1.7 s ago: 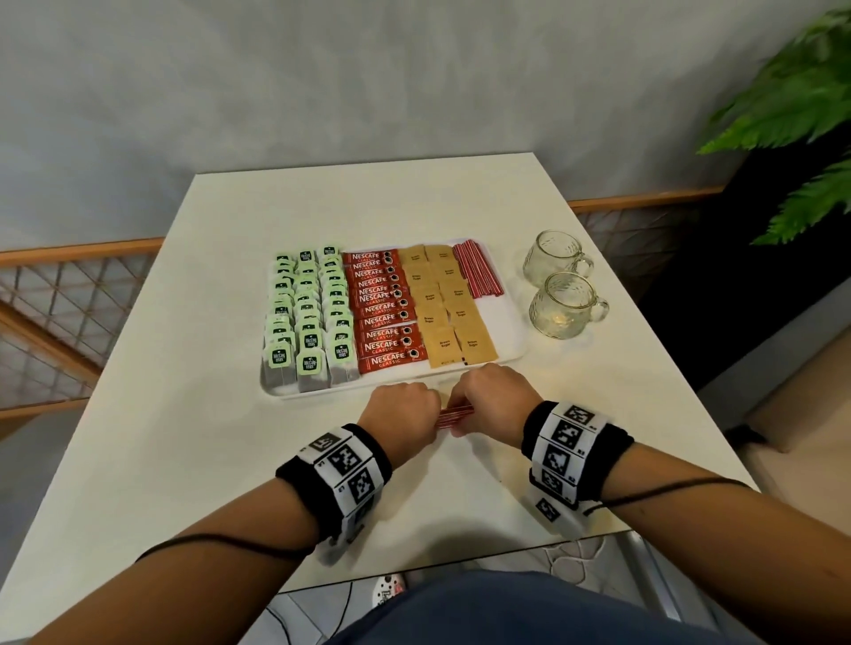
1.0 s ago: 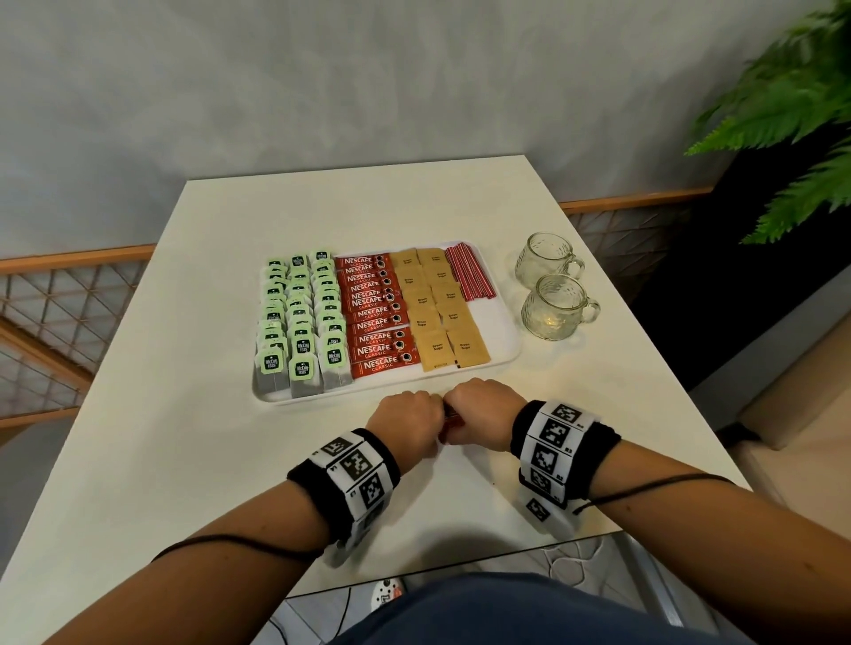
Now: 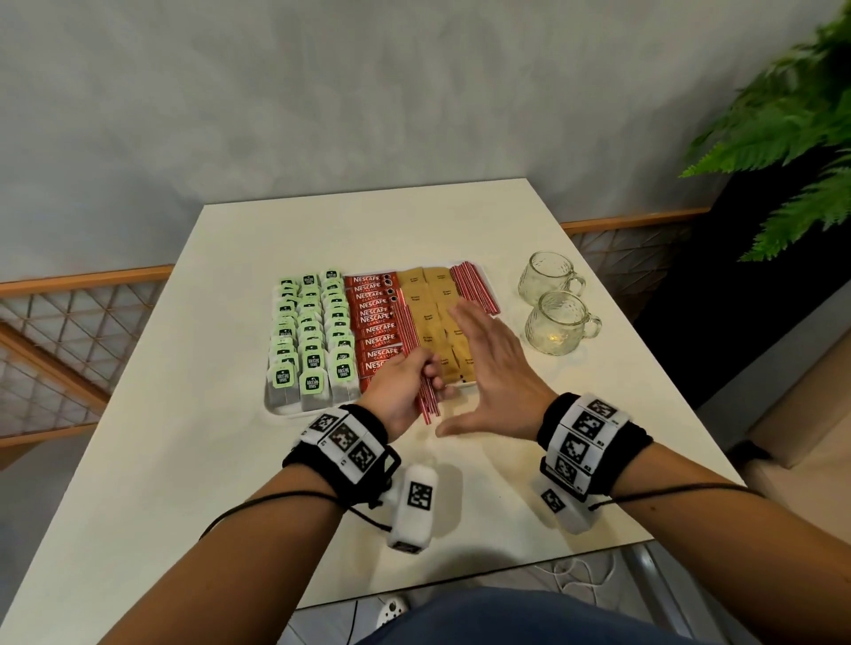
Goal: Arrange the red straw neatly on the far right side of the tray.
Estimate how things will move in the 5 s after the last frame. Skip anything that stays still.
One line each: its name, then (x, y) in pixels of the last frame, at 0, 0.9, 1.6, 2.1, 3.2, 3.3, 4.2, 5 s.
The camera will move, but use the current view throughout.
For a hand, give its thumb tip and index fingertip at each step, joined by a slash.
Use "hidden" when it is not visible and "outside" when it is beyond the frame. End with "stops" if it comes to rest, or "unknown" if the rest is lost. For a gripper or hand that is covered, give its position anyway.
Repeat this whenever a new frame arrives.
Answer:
bunch of red straws: (416, 359) (433, 362) (452, 376) (442, 362) (411, 355) (409, 347) (460, 335) (498, 299)
left hand: (435, 352)/(438, 360) (456, 369)/(455, 375) (467, 396)/(454, 414) (424, 343)/(427, 355) (442, 360)/(445, 361) (440, 346)/(440, 347) (479, 368)/(476, 374) (502, 317)/(494, 328)
right hand: (434, 430)/(451, 306) (433, 440)/(442, 305) (450, 314)/(434, 327) (467, 332)/(494, 370) (434, 380)/(470, 281) (421, 420)/(443, 298) (455, 318)/(457, 342) (484, 286)/(491, 299)

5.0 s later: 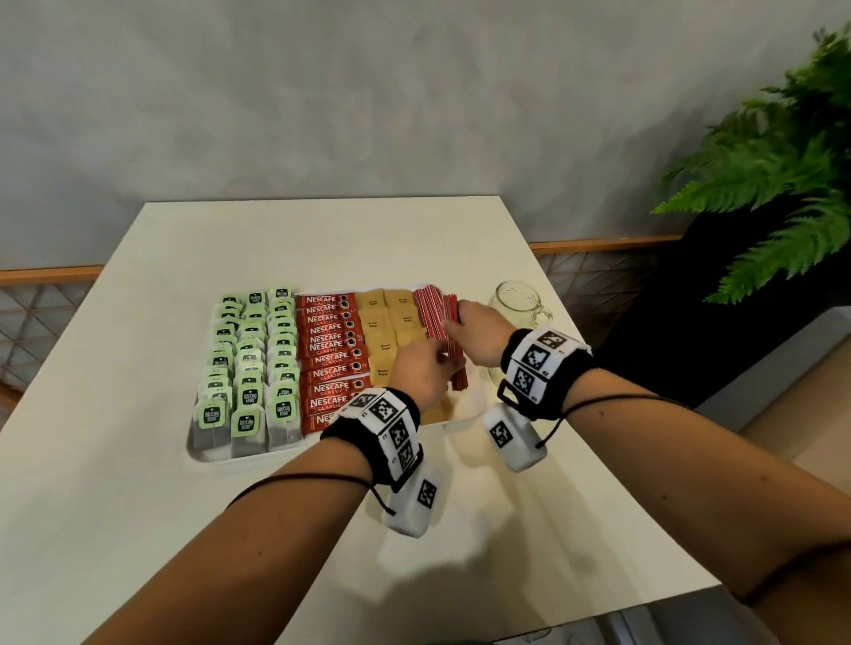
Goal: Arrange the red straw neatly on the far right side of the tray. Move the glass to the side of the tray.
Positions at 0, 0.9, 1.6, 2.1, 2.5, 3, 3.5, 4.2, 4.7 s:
bunch of red straws: (455, 346) (457, 381) (447, 385) (399, 345) stops
white tray of tea bags and sachets: (338, 366) (338, 366) (338, 366) (338, 366) (338, 366) (338, 366) (338, 366) (296, 338) (292, 332)
left hand: (462, 355)/(453, 366) (460, 384)/(450, 389) (445, 401)/(431, 364) (451, 417)/(435, 348) (448, 420)/(439, 353) (422, 418)/(388, 338) (268, 457)/(168, 381) (223, 416)/(134, 346) (223, 410)/(135, 339)
right hand: (444, 320)/(452, 333) (448, 356)/(458, 361) (464, 377)/(471, 372) (442, 398)/(456, 344) (445, 413)/(455, 359) (419, 409)/(467, 321) (378, 437)/(453, 325) (329, 416)/(396, 302) (328, 405)/(392, 291)

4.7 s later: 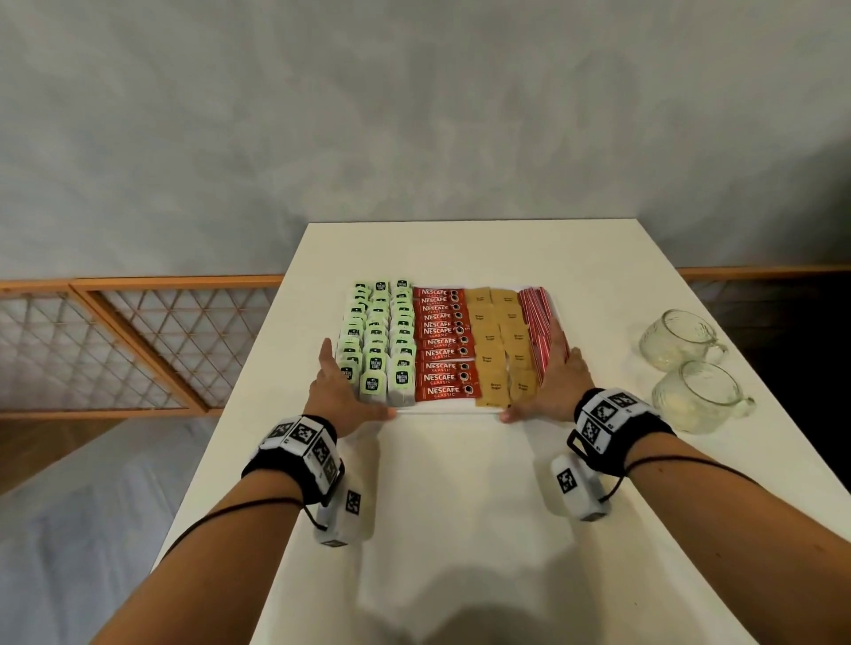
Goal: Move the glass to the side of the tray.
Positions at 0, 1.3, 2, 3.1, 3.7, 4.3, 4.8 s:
clear glass mug: (697, 396) (662, 406) (616, 400) (545, 342) (592, 341) (607, 335) (604, 356)
clear glass mug: (678, 340) (678, 340) (678, 341) (590, 298) (616, 288) stops
left hand: (396, 413)/(323, 342) (722, 460)/(688, 409) (610, 399)/(597, 395) (527, 333)/(520, 333) (596, 369)/(586, 285) (649, 367)/(600, 307) (634, 374)/(602, 330)
right hand: (496, 420)/(560, 314) (711, 398)/(697, 409) (708, 324)/(716, 347) (610, 273)/(630, 286) (641, 356)/(599, 313) (649, 319)/(644, 319) (641, 336)/(633, 340)

